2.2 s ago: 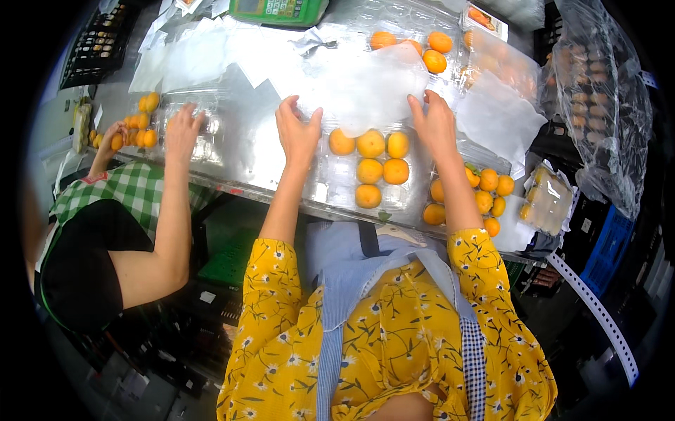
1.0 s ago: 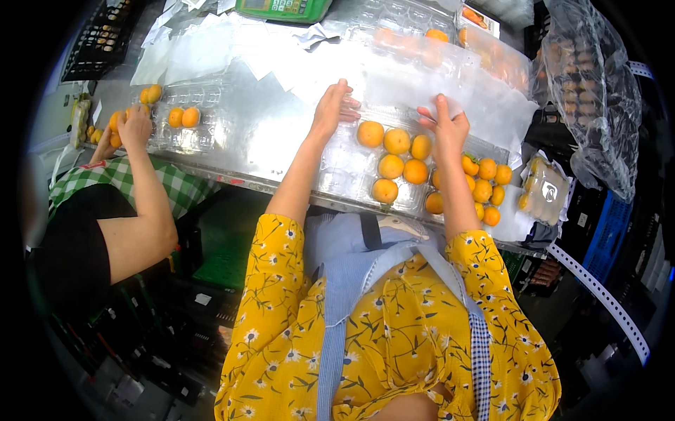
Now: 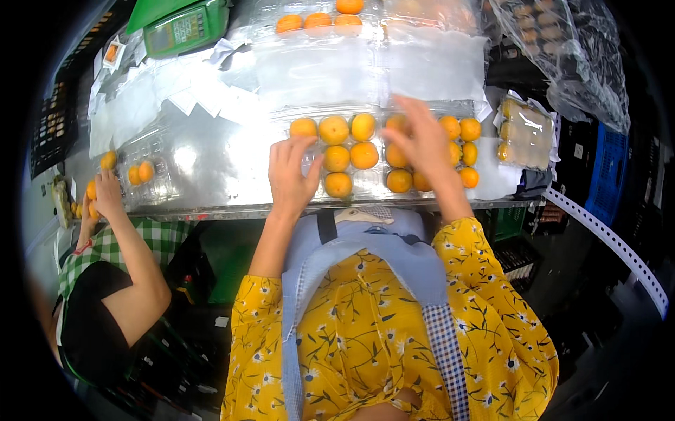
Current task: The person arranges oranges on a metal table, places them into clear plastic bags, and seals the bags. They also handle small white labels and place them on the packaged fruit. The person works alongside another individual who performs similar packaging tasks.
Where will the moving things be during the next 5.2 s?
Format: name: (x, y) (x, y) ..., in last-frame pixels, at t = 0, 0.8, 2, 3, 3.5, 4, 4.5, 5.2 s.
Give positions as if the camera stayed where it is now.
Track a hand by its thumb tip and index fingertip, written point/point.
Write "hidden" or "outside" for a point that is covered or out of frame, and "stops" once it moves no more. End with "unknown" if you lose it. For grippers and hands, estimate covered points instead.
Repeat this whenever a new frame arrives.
orange: hidden (393, 169) (309, 188) stops
orange: (424, 181) (424, 181) (424, 181) (419, 188) (387, 201) (369, 195) (333, 197) (348, 194)
left hand: (319, 156)/(314, 138) (394, 193)/(390, 144) (311, 198)/(307, 175) (362, 208)/(352, 172) (390, 217)/(391, 180) (370, 209)/(370, 173) (334, 211)/(334, 175) (328, 197)/(339, 165)
right hand: (392, 131)/(402, 102) (405, 174)/(401, 142) (441, 176)/(441, 165) (414, 204)/(431, 178) (400, 201)/(400, 187) (388, 198)/(387, 184) (353, 201)/(353, 181) (361, 199)/(363, 170)

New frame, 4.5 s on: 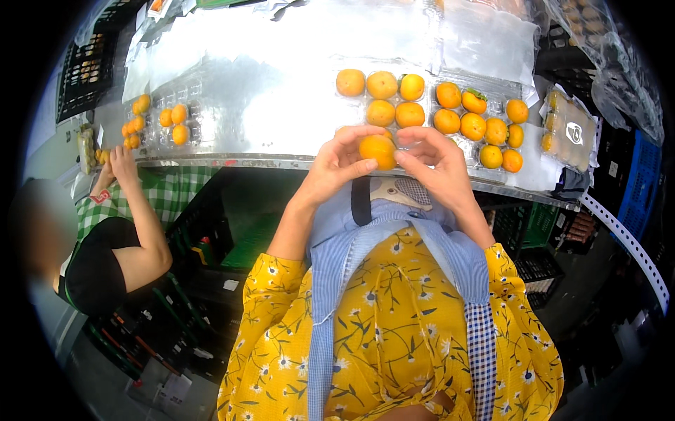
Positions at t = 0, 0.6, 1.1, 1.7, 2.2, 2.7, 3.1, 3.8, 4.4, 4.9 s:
orange: (378, 152) (394, 149) hidden hidden hidden hidden hidden hidden hidden hidden
orange: (512, 161) (512, 161) (512, 161) (510, 163) (446, 169) (345, 113) stops
orange with green leaf: (474, 101) (474, 101) (474, 101) (474, 101) (474, 101) (474, 101) (474, 101) (483, 105) (413, 133) (318, 88)
left hand: (378, 164)/(381, 129) (375, 145)/(387, 120) (368, 145)/(374, 129) (388, 144)/(392, 133) (436, 189)/(454, 153) (349, 129)/(342, 100) (347, 122)/(348, 100) (380, 127)/(379, 96) (420, 155)/(415, 109) (331, 101)/(316, 75)
right hand: (399, 157)/(400, 137) (408, 154)/(413, 127) unknown

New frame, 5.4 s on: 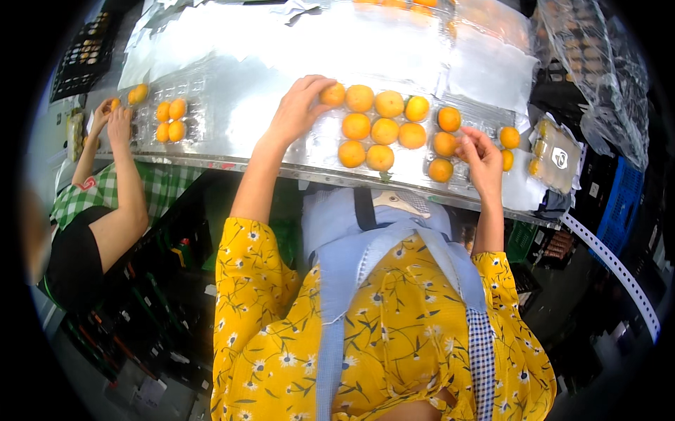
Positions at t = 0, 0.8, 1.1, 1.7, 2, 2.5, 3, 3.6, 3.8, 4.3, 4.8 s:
orange: (449, 119) (420, 160) (406, 164) stops
orange: (444, 144) (444, 144) (444, 144) (447, 145) (417, 154) (367, 155) (323, 122) stops
orange: (384, 131) (384, 131) (384, 131) (384, 131) (384, 131) (384, 131) (384, 131) (384, 131) (383, 131) (407, 135) (397, 130)
left hand: (327, 105)/(333, 80) (310, 137)/(304, 118) (317, 144)/(309, 125) (315, 143)/(306, 124) (392, 180)/(381, 131) (382, 176)/(364, 133) (333, 134)/(315, 111) (334, 132)/(315, 108) (351, 148)/(337, 121) (365, 167)/(361, 133) (354, 169)/(359, 139)
right hand: (463, 139)/(460, 131) (424, 170)/(429, 143) (410, 177)/(415, 153) (445, 152)/(453, 133) (427, 151)/(419, 136) (436, 139)/(421, 144) (463, 138)/(452, 142) (404, 144)/(408, 127) (384, 142)/(388, 119) (415, 139)/(409, 119) (396, 140)/(402, 116)

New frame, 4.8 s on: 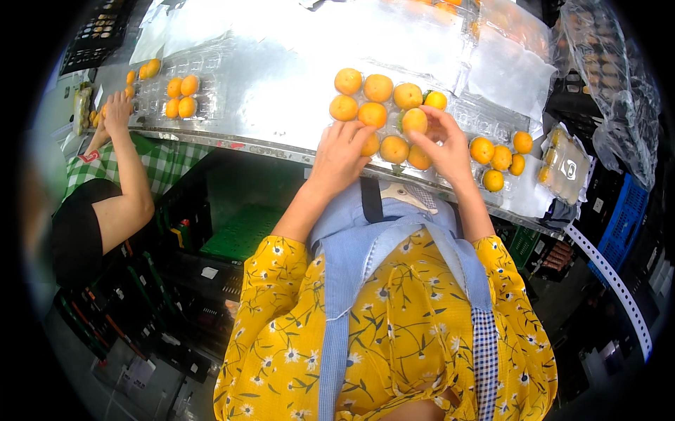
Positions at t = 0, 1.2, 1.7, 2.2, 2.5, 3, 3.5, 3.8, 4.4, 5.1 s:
clear plastic clamshell box: (395, 76) (395, 76) (395, 76) (395, 76) (395, 76) (395, 76) (399, 74) (404, 74) outside outside
orange: (367, 143) (367, 143) (367, 143) (367, 143) (367, 143) (367, 143) (367, 143) (364, 139) outside outside
orange: (372, 115) (372, 115) (372, 115) (372, 115) (372, 115) (372, 115) (372, 115) (372, 110) outside outside
orange with green leaf: (348, 81) (348, 81) (348, 81) (348, 81) (348, 81) (348, 81) (348, 81) (353, 77) outside outside
orange: (419, 157) (419, 157) (419, 157) (419, 157) (419, 157) (419, 157) (419, 157) (416, 158) outside outside
orange: (343, 107) (343, 107) (343, 107) (343, 107) (343, 107) (343, 107) (343, 107) (346, 103) outside outside
orange: hidden (447, 167) (451, 169) (342, 136) (337, 136) (345, 138) (345, 139) (341, 132) outside outside
orange: (415, 122) (401, 122) (401, 122) (401, 122) (401, 122) (401, 122) (401, 122) (401, 123) outside outside
left hand: (367, 159)/(375, 128) (356, 145)/(357, 124) (319, 139)/(313, 124) (317, 135)/(312, 120) (323, 137)/(324, 126) (343, 143)/(334, 128) (326, 141)/(328, 131) (326, 129)/(328, 126) outside outside
right hand: (413, 133)/(421, 109) (448, 179)/(457, 163) (449, 182)/(455, 159) (344, 150)/(345, 123) (342, 142)/(341, 131) (468, 25)/(484, 9) (475, 24)/(477, 21) (468, 67)/(463, 70) unknown

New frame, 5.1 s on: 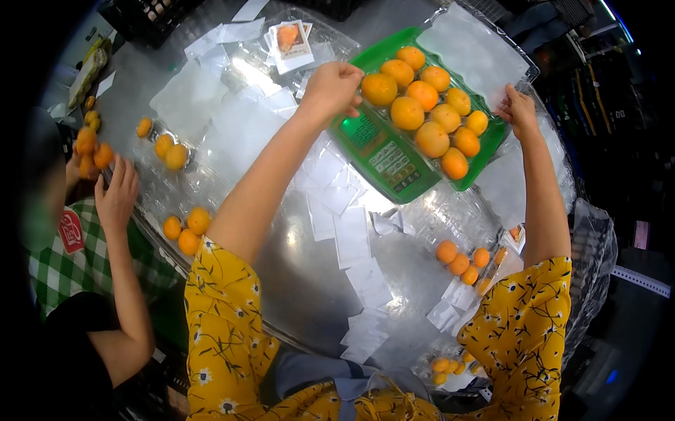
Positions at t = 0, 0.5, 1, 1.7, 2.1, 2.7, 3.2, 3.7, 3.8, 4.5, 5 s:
clear plastic clamshell box: (450, 82) (451, 83) (451, 85) (475, 165) (425, 283) (416, 272) (403, 271) (399, 310) (398, 310) (407, 310) (405, 313)
white translucent liner sheet: (475, 51) (468, 58) (472, 59) (515, 116) (447, 251) (437, 242) (419, 246) (403, 315) (402, 314) (397, 316) (402, 313)
orange: (407, 113) (412, 113) (412, 113) (421, 266) (390, 340) (381, 331) (374, 325) hidden hidden hidden hidden
orange: (422, 95) (425, 95) (426, 96) (474, 273) (416, 348) (433, 365) (433, 365) hidden hidden hidden hidden
orange with green leaf: (410, 59) (412, 59) (414, 60) (478, 217) (415, 331) (431, 354) (431, 354) hidden hidden hidden hidden
orange: (455, 164) (456, 163) (457, 164) (486, 336) (432, 369) (442, 371) (442, 371) hidden hidden hidden hidden
orange: (397, 74) (399, 73) (401, 73) (445, 242) (399, 339) (412, 356) (412, 356) hidden hidden hidden hidden
orange: (379, 89) (384, 89) (385, 88) (387, 237) (372, 332) (361, 325) (353, 320) hidden hidden hidden hidden
orange: (445, 118) (452, 117) (449, 117) (471, 248) (425, 342) (441, 361) (441, 361) hidden hidden hidden hidden
left hand: (361, 72)/(358, 77) (333, 72)/(326, 74) (368, 79)/(359, 104) (351, 219)/(346, 251) (357, 328)/(355, 339) (406, 334)/(414, 321) (379, 253)/(376, 236) (371, 310)/(363, 298) (366, 318)/(358, 299) (399, 299)/(385, 284) (390, 306)/(380, 289)
right hand: (504, 81)/(500, 93) (511, 86)/(514, 96) (504, 90)/(505, 97) (567, 156)/(560, 173) (487, 275)/(482, 287) (477, 276)/(479, 266) (469, 278)/(470, 266) (454, 323)/(449, 315) (445, 331)/(443, 321) (391, 337)/(396, 327) (397, 333)/(404, 319)

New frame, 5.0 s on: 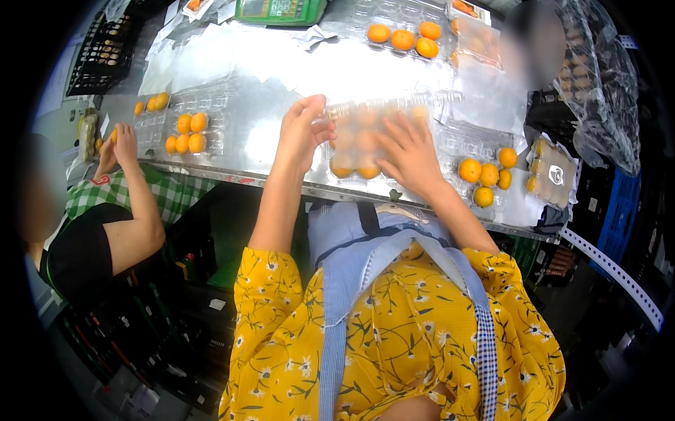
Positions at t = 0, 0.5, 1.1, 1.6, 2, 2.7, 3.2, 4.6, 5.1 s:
clear plastic clamshell box: (382, 133) (380, 142) (382, 137) (381, 130) (381, 136) (358, 144) (356, 155) (386, 124) (386, 124)
white translucent liner sheet: (380, 135) (380, 141) (382, 136) (381, 129) (381, 136) (358, 144) (356, 155) (387, 125) (387, 125)
small white printed label: hidden hidden hidden hidden hidden hidden hidden (401, 91) (392, 117)
left hand: (322, 97)/(323, 98) (335, 167)/(317, 156) (351, 177)/(355, 184) (352, 162)/(355, 165) (342, 175)/(343, 183) (308, 157)/(309, 166) (305, 161)/(301, 162) (414, 113)/(403, 94) (396, 125)/(388, 134)
right hand: (383, 159)/(378, 133) (413, 180)/(404, 186) (415, 170)/(409, 172) (408, 167)/(402, 169) (418, 181)/(413, 185) (412, 156)/(412, 162) (408, 168)/(409, 174) (423, 79)/(424, 69) (410, 126)/(412, 116)

